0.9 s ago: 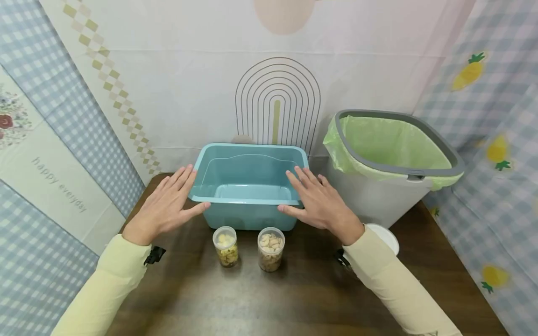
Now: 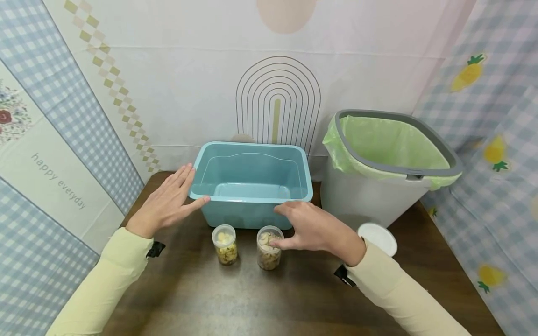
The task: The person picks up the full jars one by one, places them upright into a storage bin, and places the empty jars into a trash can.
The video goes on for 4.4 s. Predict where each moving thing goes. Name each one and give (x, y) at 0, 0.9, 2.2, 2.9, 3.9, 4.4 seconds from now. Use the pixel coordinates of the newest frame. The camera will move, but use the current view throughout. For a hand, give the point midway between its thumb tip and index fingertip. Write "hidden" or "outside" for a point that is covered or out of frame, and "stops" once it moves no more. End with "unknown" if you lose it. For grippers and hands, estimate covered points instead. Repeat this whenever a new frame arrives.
clear jar of beige nuts: (269, 248) (269, 248) (273, 241) (275, 217) (272, 163) (270, 156)
right hand: (275, 227) (271, 243) (277, 237) (281, 207) (278, 152) (275, 146)

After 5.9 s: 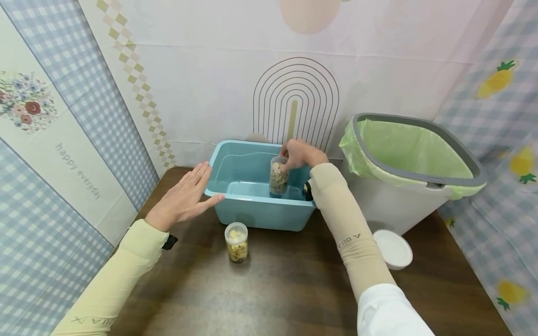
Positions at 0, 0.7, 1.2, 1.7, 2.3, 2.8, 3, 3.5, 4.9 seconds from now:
clear jar of beige nuts: (279, 176) (278, 183) (291, 187) (294, 181) stops
right hand: (284, 165) (285, 173) (296, 171) (299, 155) (306, 153) unknown

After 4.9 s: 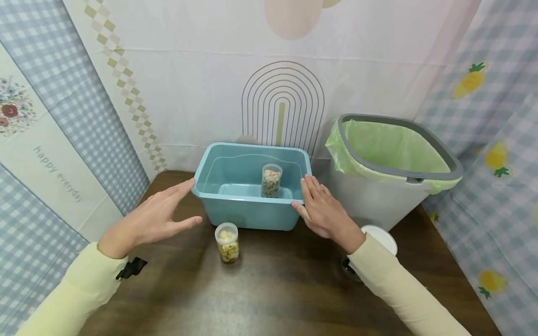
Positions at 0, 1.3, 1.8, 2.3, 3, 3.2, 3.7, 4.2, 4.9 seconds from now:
small clear jar of yellow pieces: (227, 243) (227, 243) (228, 243) (228, 244) (219, 238) (217, 234) (218, 220) (215, 188) (227, 159)
left hand: (202, 197) (225, 232) (233, 235) (235, 238) (226, 232) (225, 228) (226, 213) (223, 178) (235, 150)

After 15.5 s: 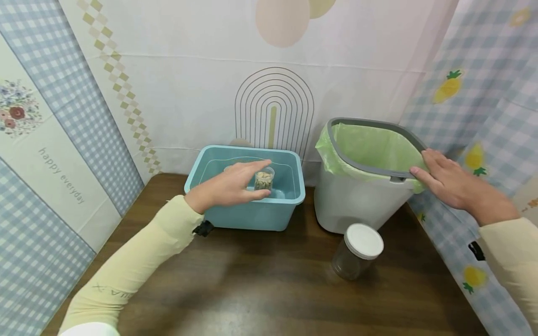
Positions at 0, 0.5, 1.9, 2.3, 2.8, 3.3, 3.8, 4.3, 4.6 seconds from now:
empty clear jar with white lid: (357, 251) (357, 251) (357, 251) (357, 250) (356, 250) (351, 249) (339, 241) (329, 228) (326, 218)
left hand: (273, 177) (318, 203) (351, 239) (356, 240) (359, 244) (354, 243) (342, 235) (333, 222) (330, 210)

